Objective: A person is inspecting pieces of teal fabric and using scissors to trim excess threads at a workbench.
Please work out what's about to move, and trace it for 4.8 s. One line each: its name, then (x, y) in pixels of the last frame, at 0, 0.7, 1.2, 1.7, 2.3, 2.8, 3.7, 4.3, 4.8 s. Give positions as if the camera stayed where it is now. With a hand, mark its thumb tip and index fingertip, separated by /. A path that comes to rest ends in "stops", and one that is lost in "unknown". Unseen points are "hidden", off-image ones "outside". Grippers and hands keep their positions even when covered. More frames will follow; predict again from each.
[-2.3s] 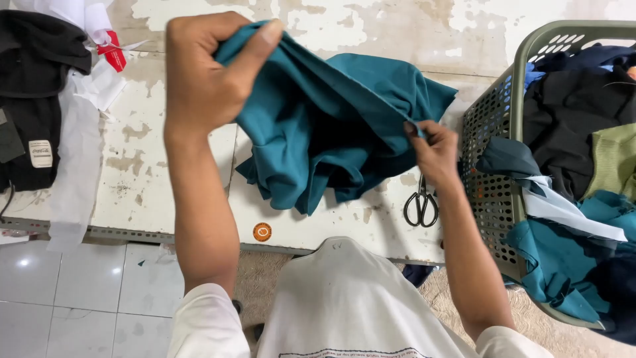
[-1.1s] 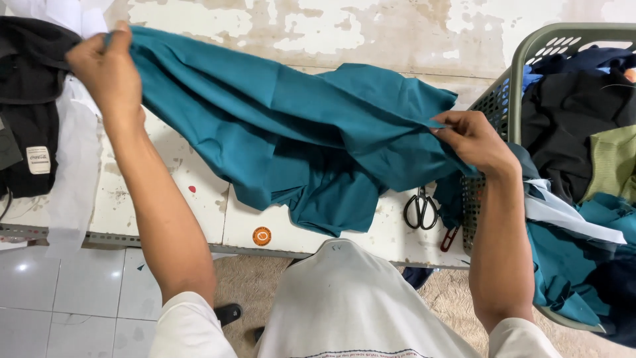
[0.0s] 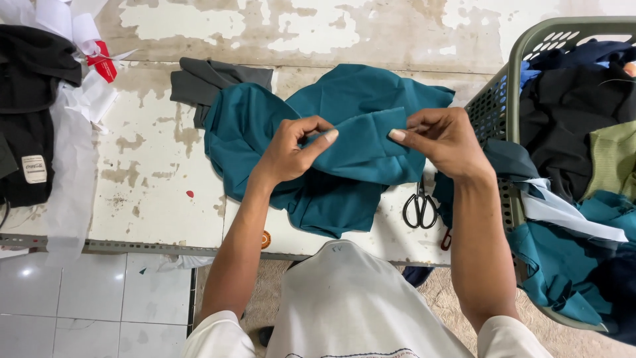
large teal fabric piece: (328, 144) (326, 146) (323, 146) (321, 146) (321, 144) (318, 143) (311, 151) stops
left hand: (338, 133)/(342, 141) (365, 144)/(365, 145) (360, 152)/(362, 154) (328, 132)/(330, 139) (317, 122)/(320, 131) (322, 137)/(324, 143) (266, 117)/(270, 127) (268, 120)/(271, 131) (282, 128)/(284, 137)
right hand: (398, 137)/(404, 135) (376, 140)/(374, 130) (381, 129)/(378, 133) (416, 117)/(410, 122) (372, 243)/(372, 247) (364, 187)/(374, 181) (346, 150)/(342, 148) (349, 138)/(344, 141) (345, 158)/(338, 159)

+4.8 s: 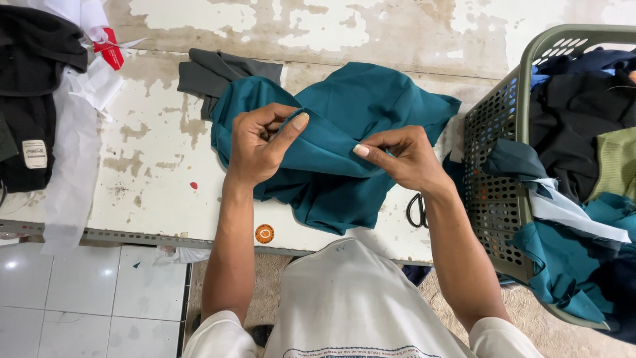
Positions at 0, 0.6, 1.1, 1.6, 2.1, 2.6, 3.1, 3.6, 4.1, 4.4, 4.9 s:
left hand: (304, 115)/(304, 125) (308, 115)/(310, 122) (322, 129)/(325, 133) (334, 146)/(334, 152) (331, 132)/(327, 142) (306, 90)/(304, 109) (313, 93)/(312, 107) (298, 92)/(300, 106) (292, 84)/(295, 99) stops
right hand: (362, 149)/(355, 150) (375, 129)/(369, 134) (401, 99)/(392, 108) (407, 83)/(399, 93) (413, 88)/(409, 104) (387, 250)/(384, 250) (376, 141)/(386, 115) (374, 136)/(372, 130) (382, 126)/(379, 124) (386, 121)/(383, 122) (388, 113)/(385, 115)

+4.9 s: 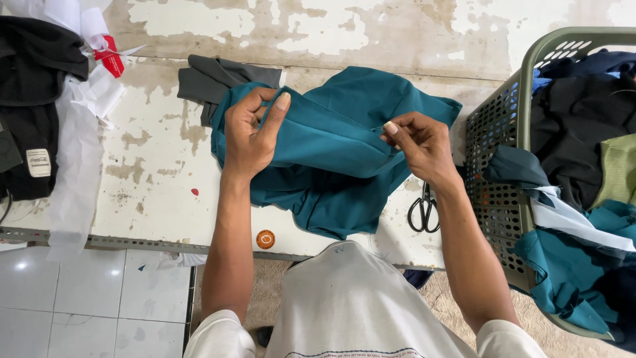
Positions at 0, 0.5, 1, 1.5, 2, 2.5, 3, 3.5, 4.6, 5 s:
left hand: (286, 97)/(289, 111) (295, 97)/(298, 114) (287, 95)/(290, 109) (288, 96)/(292, 109) (298, 102)/(299, 117) (311, 110)/(311, 124) (322, 125)/(319, 138) (340, 130)/(340, 141) (346, 136)/(344, 151) (348, 141)/(338, 158)
right hand: (386, 123)/(383, 125) (366, 143)/(356, 120) (374, 129)/(369, 130) (381, 119)/(376, 122) (400, 100)/(393, 105) (422, 73)/(417, 78) (432, 63)/(427, 72) (362, 118)/(354, 90) (363, 125)/(364, 135) (371, 117)/(372, 127)

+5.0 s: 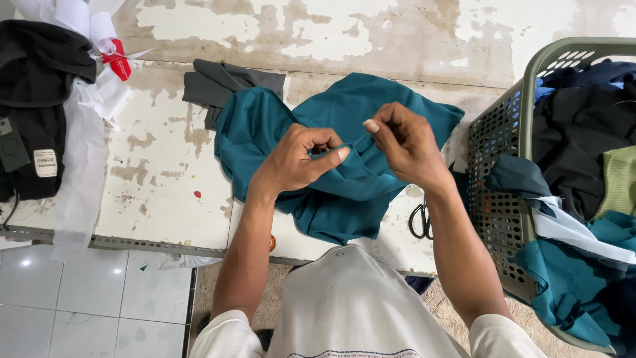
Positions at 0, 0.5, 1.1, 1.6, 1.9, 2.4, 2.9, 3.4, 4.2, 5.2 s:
large teal fabric piece: (335, 152) (335, 151) (336, 150) (335, 150) (334, 151) (333, 148) (326, 153) (325, 164) (314, 160) (317, 143)
left hand: (349, 149)/(338, 165) (350, 156)/(350, 163) (357, 170)/(356, 168) (352, 163)/(358, 162) (340, 163)/(342, 163) (331, 118)/(332, 133) (326, 111)/(333, 125) (336, 141)/(343, 152) (289, 71)/(290, 82) (262, 30)/(265, 52)
right hand: (372, 125)/(373, 135) (378, 131)/(381, 141) (371, 161)/(366, 164) (370, 140)/(368, 144) (419, 110)/(416, 114) (369, 219)/(369, 224) (394, 271)/(392, 271) (377, 180)/(393, 158) (352, 184)/(370, 194) (353, 175)/(351, 153)

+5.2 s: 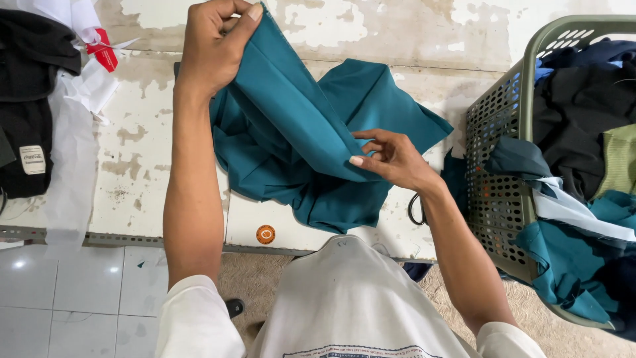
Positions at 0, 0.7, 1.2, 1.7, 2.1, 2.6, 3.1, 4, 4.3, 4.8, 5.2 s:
black scissors: (416, 205) (416, 205) (416, 205) (416, 205) (416, 205) (416, 205) (416, 205) (416, 205) (416, 205) (427, 187) (425, 191)
left hand: (256, 9)/(260, 33) (261, 10)/(265, 34) (263, 13)/(265, 34) (263, 14)/(267, 30) (267, 16)/(273, 31) (277, 24)/(274, 17) (365, 158)/(348, 152) (389, 154)/(368, 152) (389, 150)/(385, 144) (370, 135)/(370, 133) (355, 134)/(360, 138)
right hand: (354, 161)/(350, 139) (363, 137)/(364, 144) (376, 121)/(375, 128) (388, 103)/(387, 110) (398, 96)/(399, 104) (396, 99)/(394, 106) (382, 145)/(377, 148) (393, 166)/(389, 172) (406, 161)/(401, 166) (417, 204)/(429, 201) (416, 208)/(422, 211)

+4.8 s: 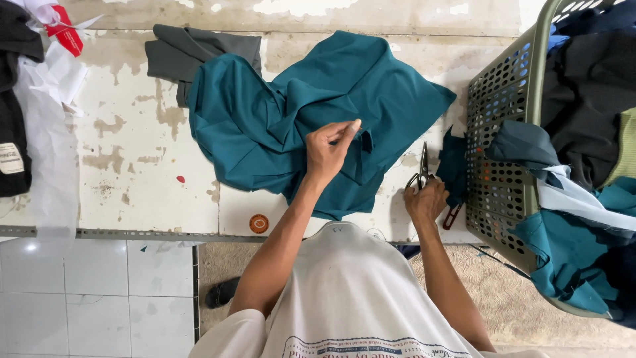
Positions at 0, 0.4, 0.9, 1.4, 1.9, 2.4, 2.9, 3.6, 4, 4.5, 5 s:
black scissors: (423, 174) (421, 178) (382, 190) (358, 188) (357, 187) (356, 184) (356, 184) (402, 167) (392, 155) (394, 161) (435, 170)
left hand: (359, 125)/(360, 122) (343, 123)/(350, 126) (330, 125)/(342, 129) (328, 129)/(341, 135) (328, 130)/(340, 136) (326, 129)/(338, 136) (326, 129)/(339, 136) (336, 175)/(331, 190) (286, 252)/(277, 248) (340, 147)/(342, 142) (398, 165)/(404, 162)
right hand: (414, 188)/(426, 184) (413, 192)/(419, 194) (384, 192)/(371, 207) (362, 187)/(347, 206) (363, 184)/(348, 201) (358, 181)/(348, 200) (356, 181)/(348, 199) (379, 162)/(390, 168) (365, 155)/(389, 151) (360, 168)/(381, 160) (378, 180)/(396, 176)

